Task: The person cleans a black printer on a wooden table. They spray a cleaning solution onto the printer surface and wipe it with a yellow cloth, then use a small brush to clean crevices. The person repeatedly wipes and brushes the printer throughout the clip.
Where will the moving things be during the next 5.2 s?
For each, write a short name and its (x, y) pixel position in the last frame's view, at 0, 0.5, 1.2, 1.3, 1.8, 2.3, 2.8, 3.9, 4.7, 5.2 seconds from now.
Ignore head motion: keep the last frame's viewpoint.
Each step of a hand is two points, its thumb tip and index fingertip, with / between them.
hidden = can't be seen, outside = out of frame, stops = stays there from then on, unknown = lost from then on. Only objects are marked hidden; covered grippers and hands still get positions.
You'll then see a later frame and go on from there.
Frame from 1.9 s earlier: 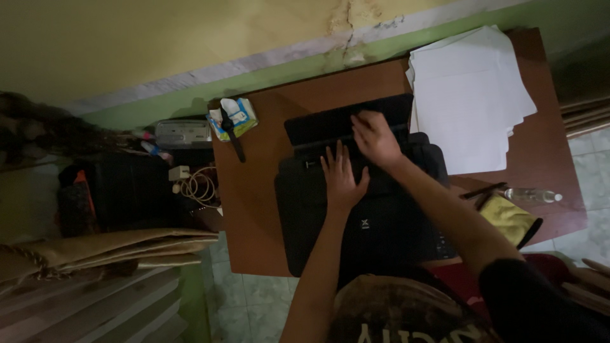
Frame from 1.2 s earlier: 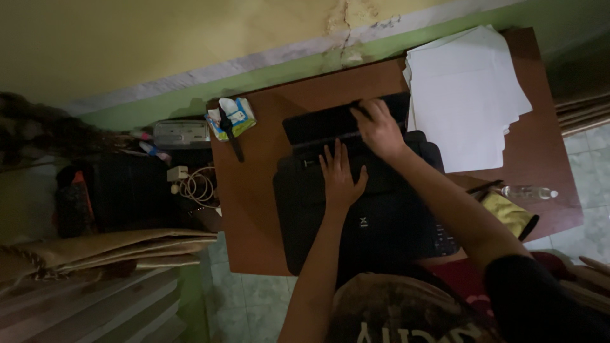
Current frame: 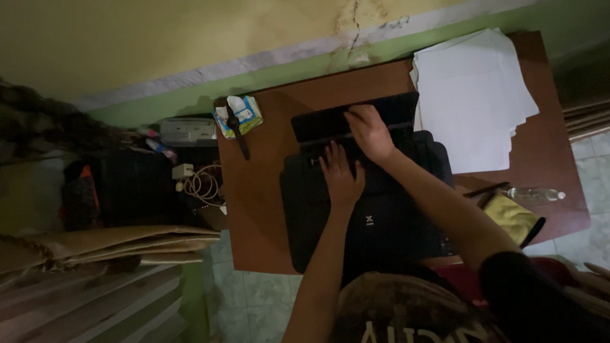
small black wiping cloth: (353, 113) (354, 143) (349, 113) (349, 122) (350, 126) (375, 109) (382, 134) (430, 173) (380, 230) (344, 238)
left hand: (357, 162)/(339, 145) (361, 164)/(339, 143) (361, 163)/(338, 142) (362, 163)/(338, 142) (362, 164)/(339, 143) (362, 163)/(339, 142) (364, 165)/(340, 143) (361, 156)/(345, 140) (376, 240)/(371, 239) (345, 241)/(340, 240)
right hand: (351, 122)/(347, 111) (358, 153)/(350, 144) (346, 119)/(345, 113) (350, 131)/(344, 121) (354, 136)/(345, 124) (372, 119)/(369, 110) (381, 143)/(376, 135) (429, 178)/(429, 168) (392, 228)/(384, 218) (357, 232)/(352, 221)

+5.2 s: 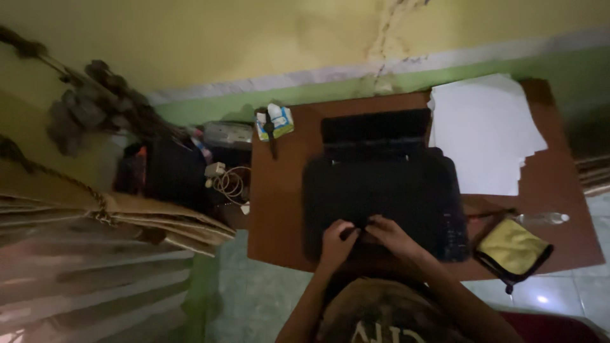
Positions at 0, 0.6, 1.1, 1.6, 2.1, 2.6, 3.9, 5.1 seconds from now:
small black wiping cloth: (357, 230) (358, 151) (337, 144) (338, 148) (341, 153) hidden hidden hidden
left hand: (358, 229)/(354, 228) (330, 162)/(315, 147) (338, 169)/(326, 148) (335, 171)/(325, 148) (336, 173)/(324, 149) (339, 176)/(332, 146) (343, 173)/(339, 153) (342, 172)/(339, 152)
right hand: (369, 227)/(366, 220) (357, 157)/(360, 151) (333, 157)/(336, 146) (340, 157)/(339, 151) (348, 164)/(342, 155) (348, 162)/(346, 139) (348, 168)/(359, 148) (362, 153)/(375, 136)

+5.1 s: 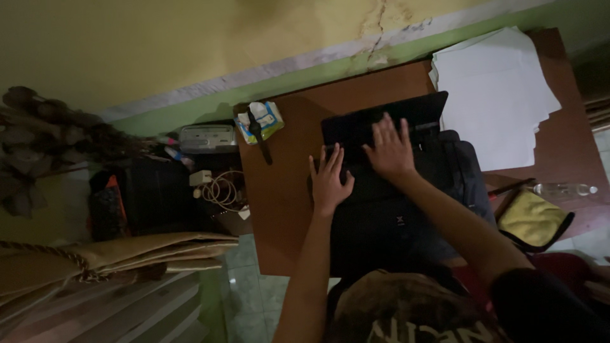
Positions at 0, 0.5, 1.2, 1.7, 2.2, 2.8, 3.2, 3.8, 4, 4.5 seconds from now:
small black wiping cloth: hidden hidden hidden hidden hidden (475, 156) (534, 208) (525, 216) (529, 212) (518, 220)
left hand: (348, 172)/(341, 149) (352, 171)/(347, 151) (405, 169)/(399, 140) (417, 165)/(408, 137) (418, 168)/(407, 142) (405, 233)/(398, 213) (431, 254)/(429, 241) (514, 259)/(513, 247) (517, 260)/(516, 248) (518, 271)/(516, 259)
right hand: (366, 145)/(379, 122) (376, 151)/(384, 133) (414, 144)/(431, 115) (411, 130)/(427, 107) (418, 146)/(437, 126) (462, 157)/(465, 153) (530, 209)/(534, 207) (513, 218)/(519, 208) (521, 214)/(526, 201) (498, 196)/(493, 188)

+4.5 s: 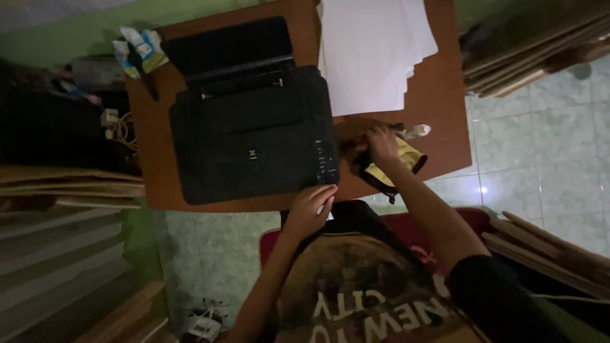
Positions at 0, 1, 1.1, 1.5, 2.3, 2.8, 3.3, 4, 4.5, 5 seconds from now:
small red and black brush: (367, 136) (377, 163) (380, 168) (316, 195) (248, 210) (252, 188) (281, 144) (271, 86) (295, 88) (284, 93)
left hand: (333, 197)/(336, 187) (298, 202)/(298, 188) (295, 204)/(295, 190) (278, 223)/(272, 198) (237, 216)/(230, 216) (241, 208)/(228, 210) (231, 175)/(228, 170) (272, 113)/(258, 83) (283, 108)/(266, 80) (286, 109)/(268, 81)
right hand: (368, 140)/(365, 132) (367, 172)/(367, 162) (366, 178)/(368, 166) (317, 202)/(312, 193) (253, 214)/(256, 203) (261, 179)/(257, 180) (271, 147)/(269, 144) (263, 80)/(263, 71) (284, 75)/(286, 67) (276, 79)/(278, 69)

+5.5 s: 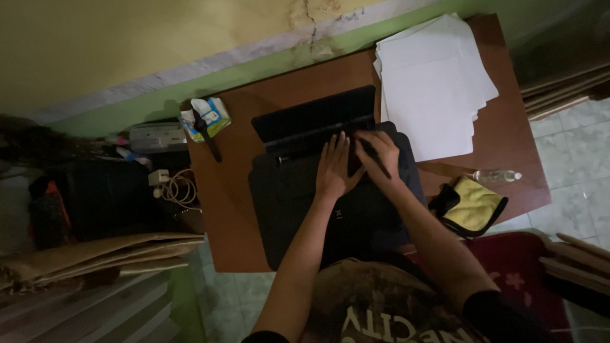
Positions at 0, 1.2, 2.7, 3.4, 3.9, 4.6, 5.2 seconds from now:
small red and black brush: (371, 152) (380, 141) (380, 132) (379, 139) (358, 141) (345, 148) (340, 145)
left hand: (368, 164)/(346, 137) (367, 162)/(344, 136) (367, 162)/(343, 134) (369, 161)/(346, 134) (363, 161)/(345, 135) (345, 166)/(322, 144) (346, 166)/(321, 141)
right hand: (360, 143)/(362, 132) (370, 130)/(372, 121) (369, 115)/(373, 101) (368, 130)/(370, 121) (348, 133)/(349, 121) (337, 144)/(336, 131) (333, 139)/(330, 127)

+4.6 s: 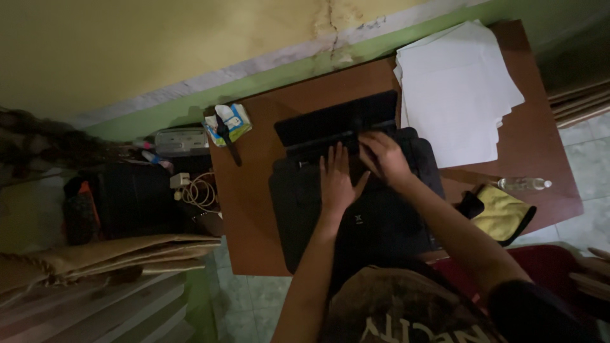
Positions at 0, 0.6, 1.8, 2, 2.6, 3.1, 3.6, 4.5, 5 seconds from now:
small red and black brush: (369, 152) (365, 150) (362, 152) (352, 152) (352, 149) (381, 160) (371, 167) (416, 138) (405, 133)
right hand: (361, 149)/(360, 136) (357, 144)/(355, 132) (353, 146)/(349, 134) (350, 150)/(343, 135) (344, 142)/(337, 130) (369, 156)/(369, 144) (361, 161)/(359, 150) (402, 138)/(403, 140) (398, 136)/(402, 134)

